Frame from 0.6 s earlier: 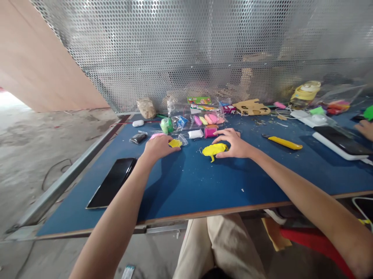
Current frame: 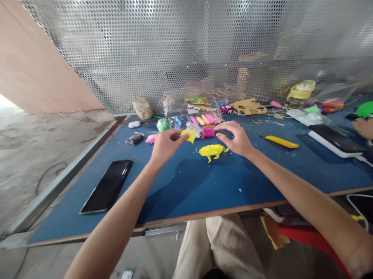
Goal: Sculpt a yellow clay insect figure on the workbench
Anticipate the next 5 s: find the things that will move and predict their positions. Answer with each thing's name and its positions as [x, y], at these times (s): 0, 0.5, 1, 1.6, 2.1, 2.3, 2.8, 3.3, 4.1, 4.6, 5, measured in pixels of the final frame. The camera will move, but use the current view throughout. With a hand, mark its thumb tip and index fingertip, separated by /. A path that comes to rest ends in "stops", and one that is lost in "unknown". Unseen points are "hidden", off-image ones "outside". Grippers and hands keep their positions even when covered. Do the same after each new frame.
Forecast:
yellow clay insect figure: [212, 150] [212, 150] [212, 150] [215, 150] [210, 143] [207, 140] [205, 142] [206, 139] [206, 139] [205, 136] [208, 136]
small plastic packet of yellow clay: [189, 135] [200, 139] [204, 136] [224, 132] [233, 121] [228, 136] hidden hidden [229, 137] stops
left hand: [188, 136]/[185, 137] [197, 141]/[195, 140] [198, 141]/[196, 136] [204, 154]/[212, 147] [197, 143]/[202, 139] [193, 140]/[198, 136] [198, 144]/[200, 139] [198, 144]/[198, 136] [193, 143]/[197, 143] [189, 140]/[194, 140] [191, 136]/[192, 134]
right hand: [217, 135]/[215, 132] [210, 142]/[211, 136] [213, 137]/[216, 137] [228, 126]/[230, 128] [232, 124]/[235, 119] [231, 125]/[233, 124] [212, 142]/[207, 139] [214, 138]/[210, 136] [216, 141]/[213, 133] [220, 135]/[218, 133] [222, 132]/[222, 134]

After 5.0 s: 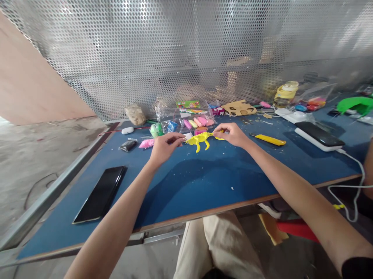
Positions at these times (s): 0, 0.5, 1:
yellow clay insect figure: [199, 139] [198, 140] [196, 146]
left hand: [184, 140]/[184, 138] [183, 141]/[183, 139] [183, 147]/[186, 147]
right hand: [213, 135]/[213, 136] [212, 139]/[210, 136] [211, 146]/[208, 143]

